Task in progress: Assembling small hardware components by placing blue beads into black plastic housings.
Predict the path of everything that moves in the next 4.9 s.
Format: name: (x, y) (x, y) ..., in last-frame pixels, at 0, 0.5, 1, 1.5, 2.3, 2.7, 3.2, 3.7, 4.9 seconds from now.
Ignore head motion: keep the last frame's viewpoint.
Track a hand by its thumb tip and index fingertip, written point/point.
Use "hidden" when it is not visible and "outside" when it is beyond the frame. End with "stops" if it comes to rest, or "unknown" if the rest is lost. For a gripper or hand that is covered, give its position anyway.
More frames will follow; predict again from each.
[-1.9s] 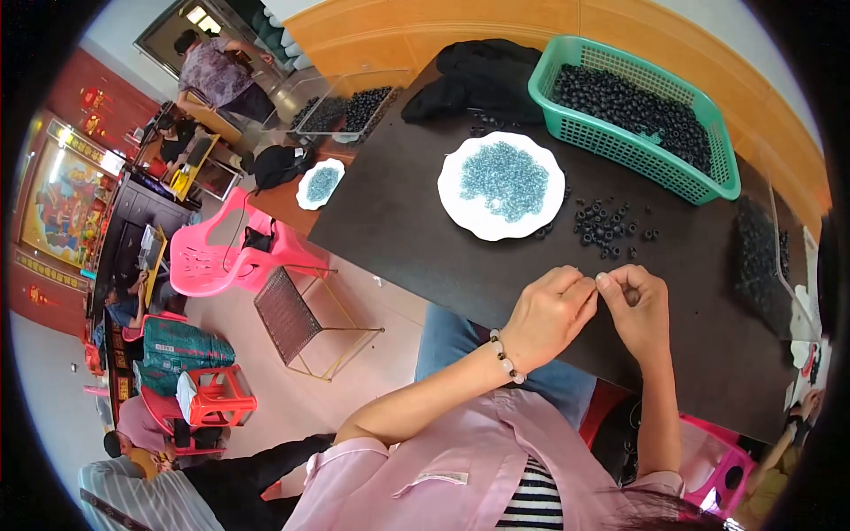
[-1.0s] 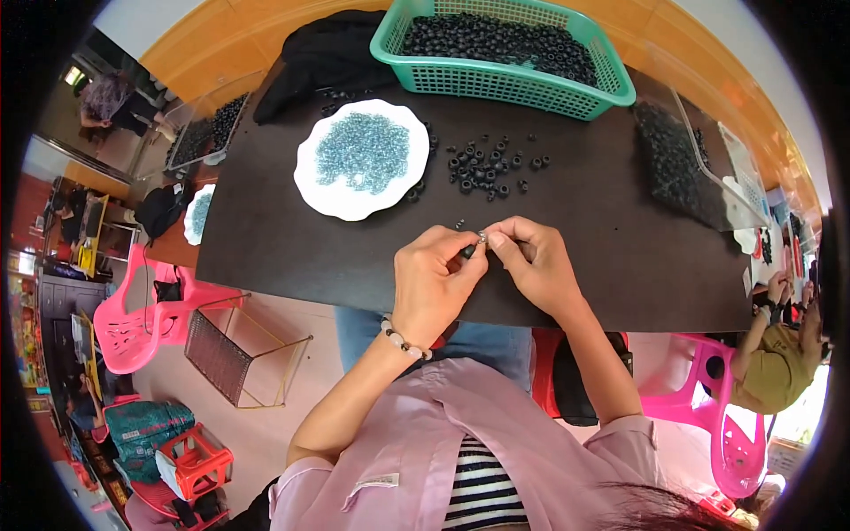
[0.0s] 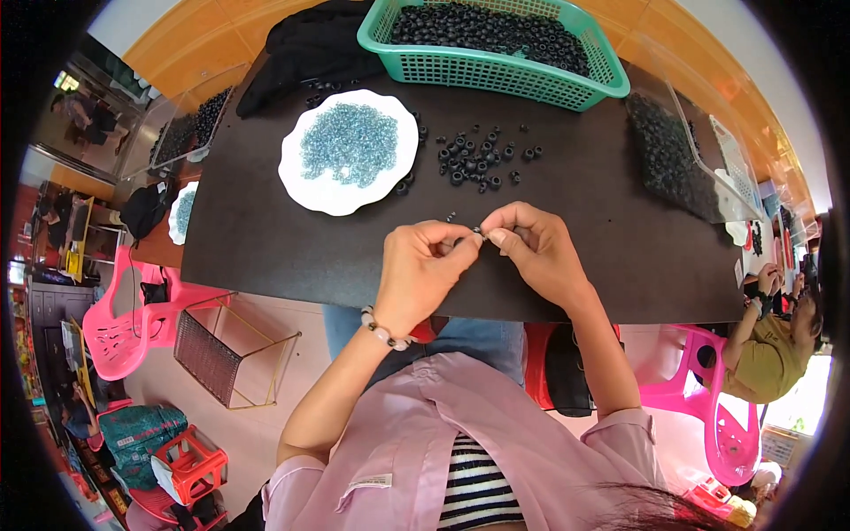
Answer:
black plastic housing: (458, 243) (454, 243) (452, 244) (420, 274) (420, 295) (424, 300) (423, 315) (422, 318) (423, 297)
small blue spring: (475, 230) (461, 233) (485, 230) (488, 225) (480, 232) (480, 232) (480, 232) (480, 232) (415, 296)
small blue spring: (479, 231) (488, 226) (477, 226) (490, 195) stops
left hand: (473, 243)/(469, 239) (469, 244)/(451, 236) (475, 241)/(461, 238) (402, 265)/(428, 252) (404, 293)/(428, 287) (404, 294)/(432, 291) (404, 304)/(428, 286) (406, 311)/(434, 308) (404, 289)/(429, 295)
right hand: (494, 232)/(491, 234) (503, 234)/(501, 225) (500, 238)/(497, 223) (507, 245)/(500, 228) (439, 307)/(419, 283) (434, 306)/(430, 271) (430, 323)/(419, 294) (432, 326)/(416, 300) (432, 299)/(425, 293)

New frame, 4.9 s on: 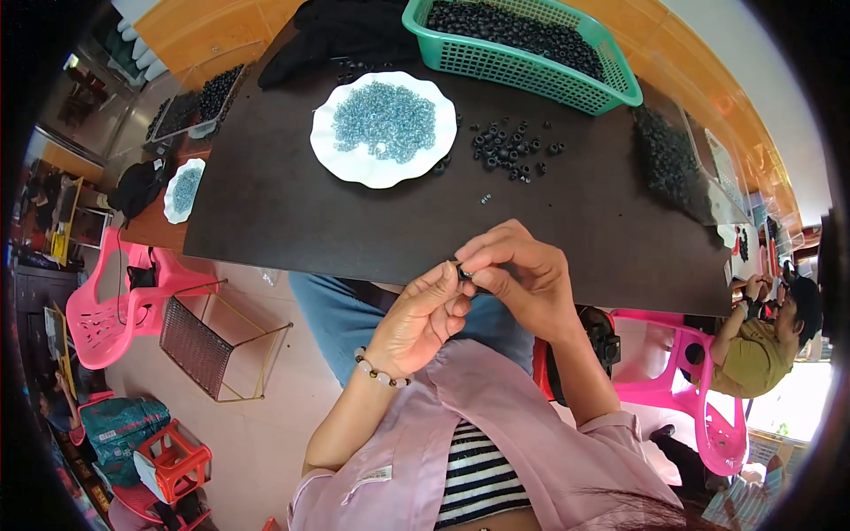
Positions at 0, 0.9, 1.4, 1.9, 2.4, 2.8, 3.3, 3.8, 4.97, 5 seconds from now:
black plastic housing: (462, 272) (449, 263) (450, 262) (452, 264) (454, 262) (457, 263) (454, 263) (455, 264) (489, 275) (490, 275)
small black plastic plunger: (541, 167) (541, 167) (538, 169) (537, 170) (559, 175) (563, 205) (556, 207) (550, 213) (506, 275) (505, 276)
left hand: (445, 263)/(467, 270) (431, 253)/(456, 263) (430, 253)/(455, 263) (433, 254)/(459, 264) (437, 254)/(462, 265) (438, 254)/(464, 265) (436, 254)/(462, 264) (437, 254)/(462, 264) (469, 266)/(488, 279) (470, 268)/(489, 278)
right hand: (477, 272)/(470, 266) (574, 177)/(571, 170) (544, 178)/(549, 171) (540, 173)/(546, 166) (569, 175)/(558, 170) (568, 209)/(558, 199) (563, 207)/(553, 198) (557, 211)/(547, 204) (509, 282)/(508, 269) (508, 282)/(507, 269)

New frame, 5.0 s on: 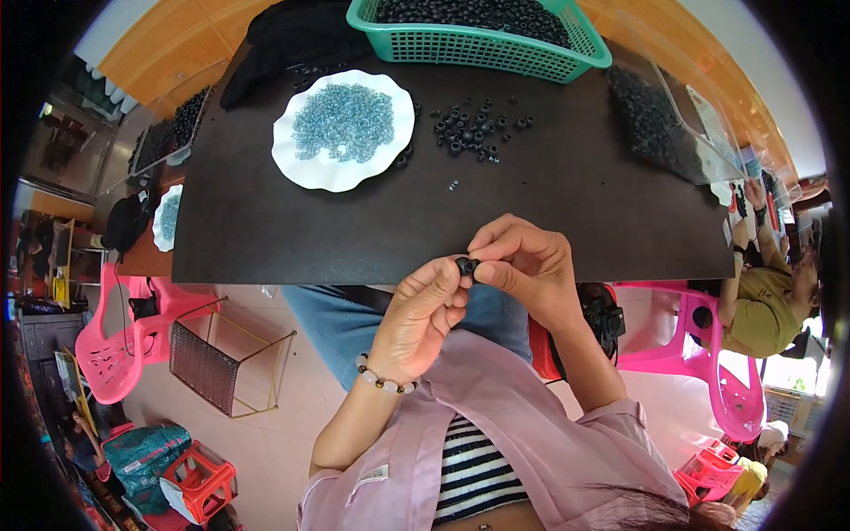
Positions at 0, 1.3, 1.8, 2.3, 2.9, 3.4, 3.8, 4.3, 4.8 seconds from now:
black plastic housing: (464, 265) (464, 282) (479, 275) (476, 281) (458, 255) (459, 252) (456, 252) (470, 258) (485, 274)
small black plastic plunger: (474, 265) (476, 287) (487, 283) hidden hidden hidden hidden hidden hidden
left hand: (441, 261)/(463, 268) (447, 278)/(464, 283) (457, 271)/(476, 288) (460, 278)/(469, 291) (435, 247)/(448, 247) (429, 231)/(451, 243) (423, 241)/(450, 243) (447, 255)/(445, 257) (460, 262)/(481, 280)
right hand: (481, 271)/(479, 257) (478, 310)/(451, 272) (484, 300)/(467, 263) (484, 294)/(472, 264) (478, 278)/(469, 259) (479, 282)/(466, 257) (478, 283)/(468, 259) (489, 283)/(476, 250) (493, 301)/(472, 258)

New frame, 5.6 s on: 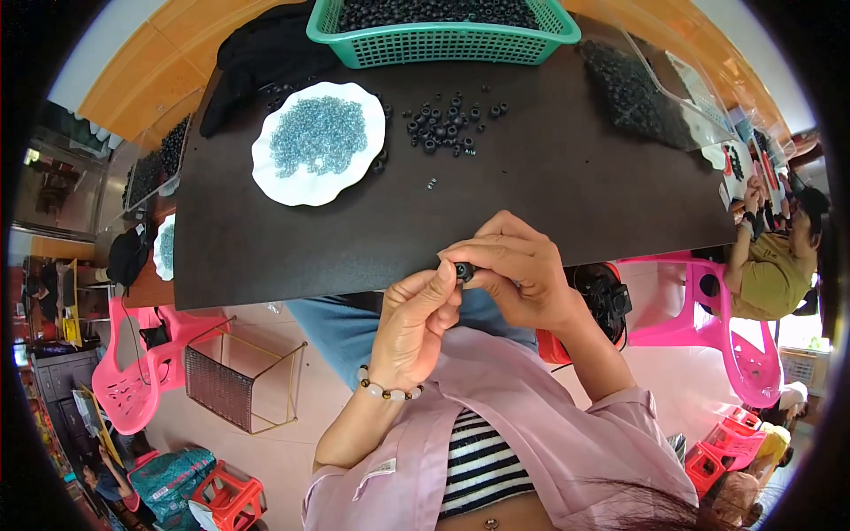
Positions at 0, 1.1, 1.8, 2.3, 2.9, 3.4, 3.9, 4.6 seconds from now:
black plastic housing: (467, 143) (467, 143) (467, 143) (483, 181) (450, 248) (438, 270) (428, 261) (427, 258)
left hand: (439, 263)/(458, 287) (381, 236)/(402, 215) (383, 236)/(405, 217) (403, 240)/(425, 228) (417, 250)/(448, 248) (419, 265)/(453, 261) (412, 261)/(435, 259) (410, 256)/(434, 256)
right hand: (465, 283)/(453, 254) (570, 84)/(572, 79) (486, 149)/(475, 135) (486, 187)/(475, 169) (453, 263)/(453, 223) (444, 280)/(434, 254) (473, 172)/(478, 156) (464, 204)/(454, 192)

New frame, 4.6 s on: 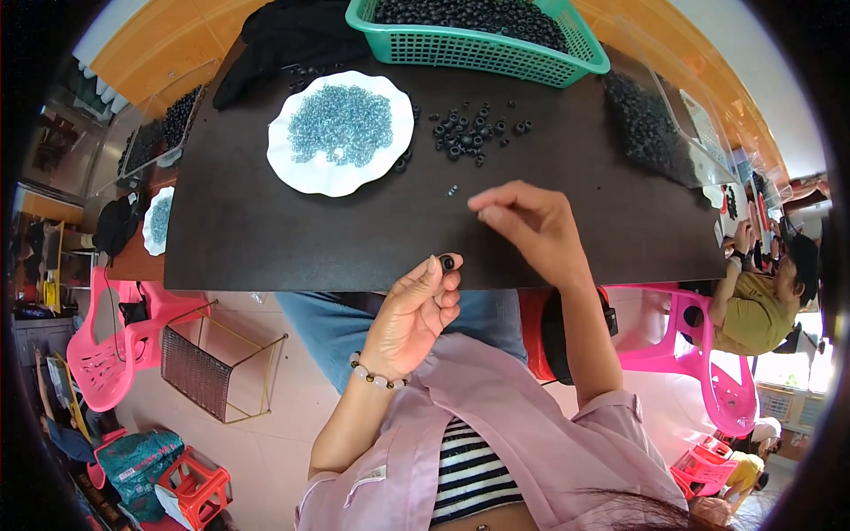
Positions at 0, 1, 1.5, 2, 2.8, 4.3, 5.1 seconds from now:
black plastic housing: (446, 263) (452, 271) (443, 270) (417, 256) (413, 255) (422, 267) (438, 267)
small black plastic plunger: (503, 142) (503, 142) (503, 142) hidden hidden (521, 268) (487, 250)
small blue spring: hidden (452, 272) (446, 270) (425, 258) (422, 257) (423, 267) (440, 267)
left hand: (430, 259)/(453, 262) (434, 266)/(461, 268) (427, 271)/(453, 267) (408, 256)/(434, 250) (402, 252)/(432, 249) (408, 267)/(434, 261) (424, 271)/(449, 262)
right hand: (489, 214)/(481, 200) (461, 286)/(454, 260) (482, 238)/(477, 222) (482, 144)/(489, 138) (490, 142)/(493, 136) (512, 281)/(487, 262) (489, 250)/(481, 241)

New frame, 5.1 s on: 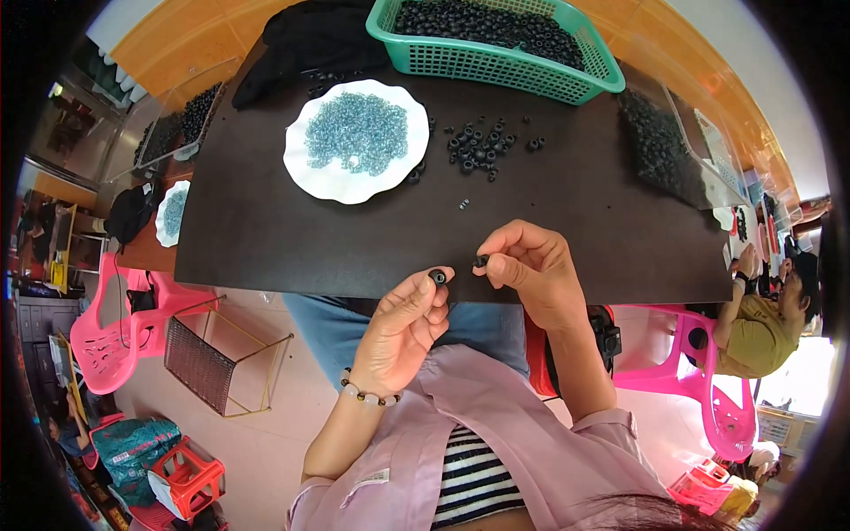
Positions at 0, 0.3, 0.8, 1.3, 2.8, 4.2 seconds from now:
black plastic housing: (437, 277) (446, 284) (450, 289) (451, 289) (451, 313) (457, 318)
small black plastic plunger: (481, 262) (475, 277) (463, 292) (461, 290) (461, 316) hidden
left hand: (423, 281)/(449, 272) (431, 286)/(458, 279) (431, 290)/(456, 288) (436, 291)/(455, 289) (444, 314)/(459, 309) (450, 323)/(464, 316)
right hand: (487, 262)/(480, 253) (482, 281)/(483, 269) (469, 298)/(472, 283) (467, 299)/(471, 284) (461, 337)/(430, 297) (455, 328)/(439, 310)

